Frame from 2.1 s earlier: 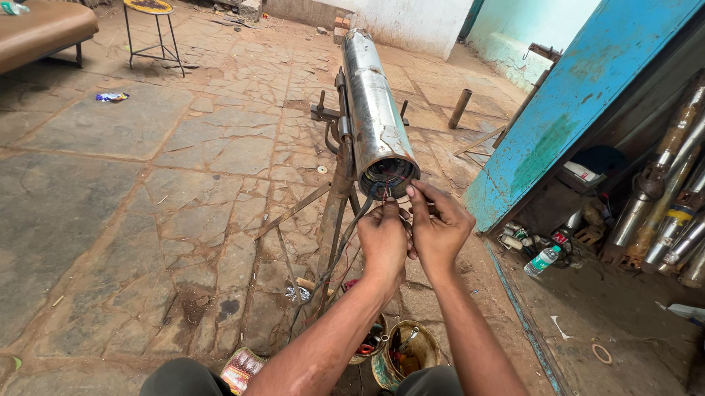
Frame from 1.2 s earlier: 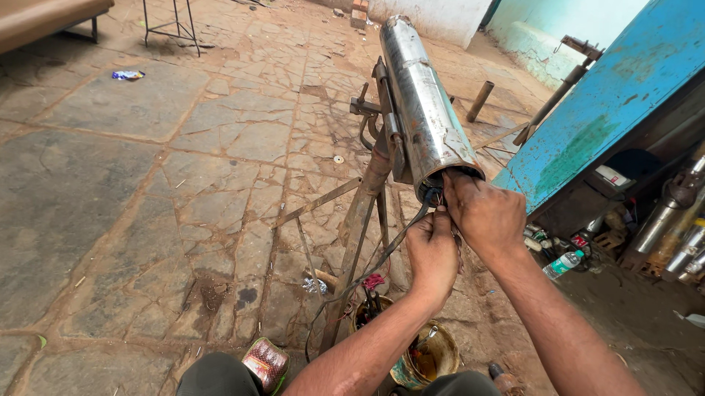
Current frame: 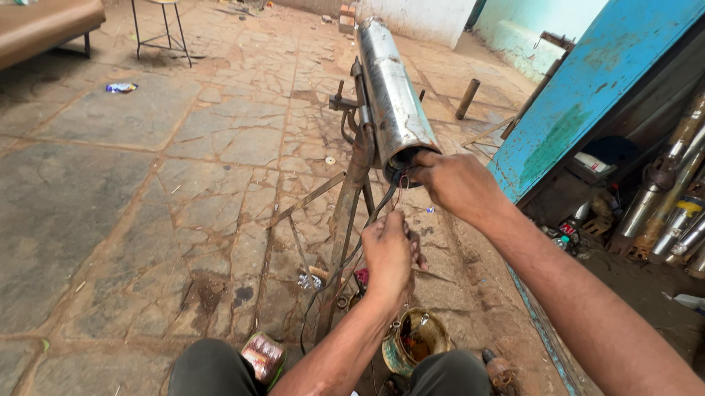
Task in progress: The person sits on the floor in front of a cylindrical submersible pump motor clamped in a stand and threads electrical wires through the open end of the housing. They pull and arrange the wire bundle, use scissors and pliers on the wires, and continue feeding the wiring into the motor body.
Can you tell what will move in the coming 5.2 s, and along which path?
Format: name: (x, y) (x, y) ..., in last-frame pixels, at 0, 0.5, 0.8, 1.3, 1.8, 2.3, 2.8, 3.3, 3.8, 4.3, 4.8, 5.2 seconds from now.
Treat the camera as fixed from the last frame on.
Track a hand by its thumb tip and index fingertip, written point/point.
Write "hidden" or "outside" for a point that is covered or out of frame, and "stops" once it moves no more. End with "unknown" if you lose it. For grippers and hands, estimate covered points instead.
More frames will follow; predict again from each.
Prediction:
flat black power cable: (367, 227) (367, 227) (367, 227) (367, 227) (367, 227) (367, 227) (367, 227) (389, 196) (397, 184) (394, 184) (382, 201) (402, 195)
thin red wire: (401, 189) (400, 186) (400, 194) (400, 188) (399, 187) (400, 192) (396, 195) (401, 203) (401, 204) (401, 207) (398, 179) (397, 181)
left hand: (400, 214)/(405, 233) (386, 203)/(391, 226) (356, 182)/(358, 207) (427, 228)/(428, 246) (415, 234)/(397, 216) (408, 208)/(414, 214) (390, 214)/(403, 216) (393, 201)/(383, 179) (390, 189)/(393, 182) (392, 196)/(391, 183) (391, 230)/(376, 214) (388, 201)/(393, 220)
right hand: (433, 182)/(412, 178) (425, 187)/(412, 184) (423, 194)/(405, 186) (412, 189)/(409, 178) (412, 189)/(414, 183) (413, 196)/(414, 172) (417, 185)/(421, 173) (417, 182)/(415, 174) (410, 179)/(406, 171) (403, 179)/(398, 167) (413, 171)/(407, 163) (412, 167)/(404, 159)

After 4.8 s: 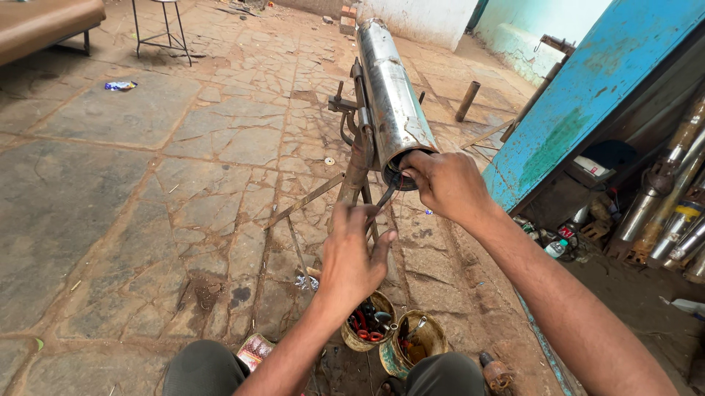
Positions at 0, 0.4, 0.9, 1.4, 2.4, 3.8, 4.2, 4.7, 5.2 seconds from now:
flat black power cable: (380, 205) (399, 200) stops
thin red wire: (397, 181) (395, 183) (390, 215) (391, 204) (399, 176) (401, 181) (395, 210) (393, 204) (346, 244)
left hand: (389, 233)/(374, 216) (387, 203)/(391, 223) (410, 268)/(395, 274) (403, 251)/(390, 269) (387, 209)/(388, 218) (408, 242)/(400, 239) (418, 270)/(412, 262) (410, 288)/(405, 282) (322, 294)/(321, 286)
right hand: (412, 173)/(406, 166) (411, 169)/(403, 162) (411, 172)/(405, 156) (419, 208)/(403, 202) (417, 190)/(412, 185) (414, 175)/(423, 175) (407, 174)/(416, 175) (409, 185)/(418, 184) outside

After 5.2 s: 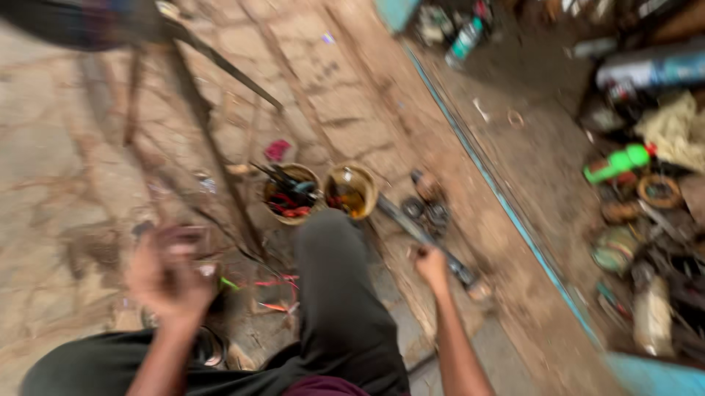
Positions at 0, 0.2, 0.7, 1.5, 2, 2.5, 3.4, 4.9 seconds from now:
steel cylindrical pump motor: (77, 17) (77, 17) (77, 17) (77, 17) (77, 17) (77, 17) outside outside
thin red wire: (158, 159) (140, 197) (105, 145) (168, 53) (168, 53) (131, 19) outside hidden
red-handled scissors: (289, 209) (289, 209) (289, 209) (311, 177) (288, 244) (302, 214) (199, 178) (170, 132)
left hand: (174, 234)/(166, 224) (176, 242)/(188, 240) (213, 223)/(219, 216) (234, 253)/(218, 239) (280, 218)/(289, 218) (190, 74)/(53, 21) (66, 24)/outside (74, 30)/(66, 33)
right hand: (404, 245)/(407, 242) (392, 277)/(393, 273) (294, 174)/(293, 171) (319, 201)/(323, 185) (291, 278)/(283, 260) (284, 239)/(284, 219) (260, 195)/(201, 215) (242, 145)/(159, 138)

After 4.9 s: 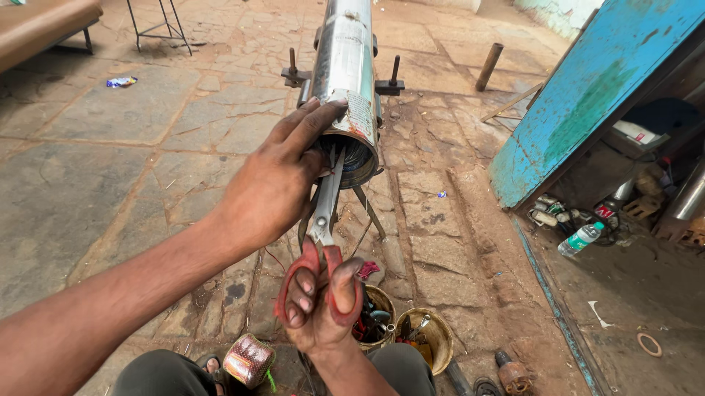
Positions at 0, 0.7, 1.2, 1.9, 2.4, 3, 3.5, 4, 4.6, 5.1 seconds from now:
red-handled scissors: (321, 236) (345, 309) (361, 341) (344, 336) stops
left hand: (315, 174)/(310, 174) (261, 204)/(267, 198) (274, 288)/(280, 290) (309, 327)/(313, 325) (333, 331)/(322, 317) (306, 148)/(301, 108) (309, 147)/(303, 108) (313, 150)/(308, 111) (325, 137)/(295, 92) (321, 115)/(326, 89)
right hand: (363, 263)/(313, 238) (342, 318)/(327, 319) (350, 336)/(355, 344) (306, 342)/(310, 326) (333, 341)/(333, 331) (367, 326)/(360, 320) (351, 265)/(367, 227) (325, 168)/(320, 159) (368, 289)/(364, 273) (370, 306)/(374, 292)

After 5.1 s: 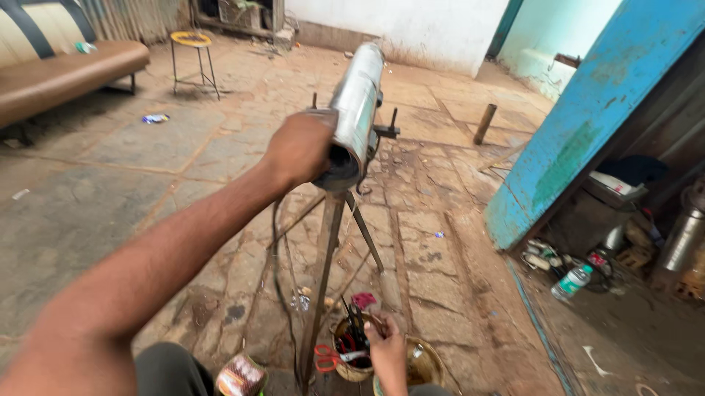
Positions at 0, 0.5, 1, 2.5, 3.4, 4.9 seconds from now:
steel cylindrical pump motor: (355, 110) (346, 100) (346, 103) (349, 105) (330, 89) (331, 103)
left hand: (331, 142)/(336, 123) (328, 180)/(363, 125) (347, 178)/(369, 128) (328, 169)/(338, 120) (336, 184)/(358, 126) (341, 175)/(363, 131)
right hand: (363, 316)/(368, 305) (375, 212)/(391, 189) (369, 179)/(383, 160) (376, 306)/(386, 291) (384, 188)/(389, 172) (371, 165)/(381, 148)

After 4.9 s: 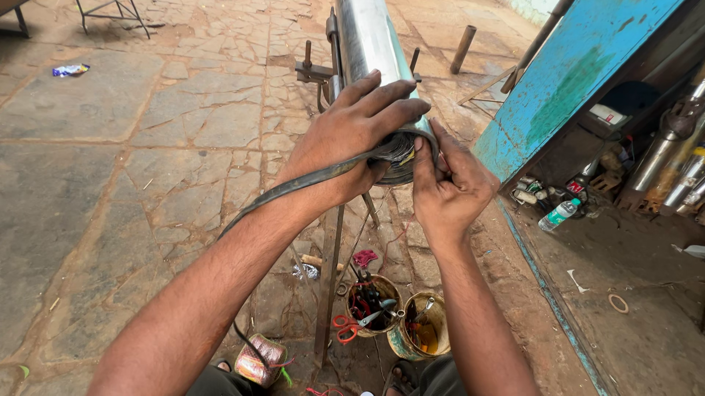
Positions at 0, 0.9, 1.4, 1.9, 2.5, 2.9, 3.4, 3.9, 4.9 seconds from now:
steel cylindrical pump motor: (371, 62) (386, 86) (386, 86) (386, 86) (386, 86) (397, 75) (403, 72) (407, 69) (390, 82)
flat black power cable: (275, 192) (275, 192) (275, 192) (411, 249) (393, 232) (431, 227) (465, 223) (452, 229) (437, 242)
left hand: (385, 160)/(422, 102) (382, 194)/(343, 138) (286, 286)/(281, 271) (379, 326)/(377, 309) (350, 283)/(352, 273) (381, 138)/(342, 94) (358, 127)/(366, 73) (362, 169)/(380, 85) (367, 207)/(356, 143)
right hand: (422, 143)/(437, 120) (428, 166)/(441, 137) (390, 288)/(377, 280) (395, 288)/(392, 278) (390, 285)/(380, 278) (387, 334)/(372, 332) (443, 292)/(434, 286) (435, 292)/(426, 289) (410, 299)/(407, 292)

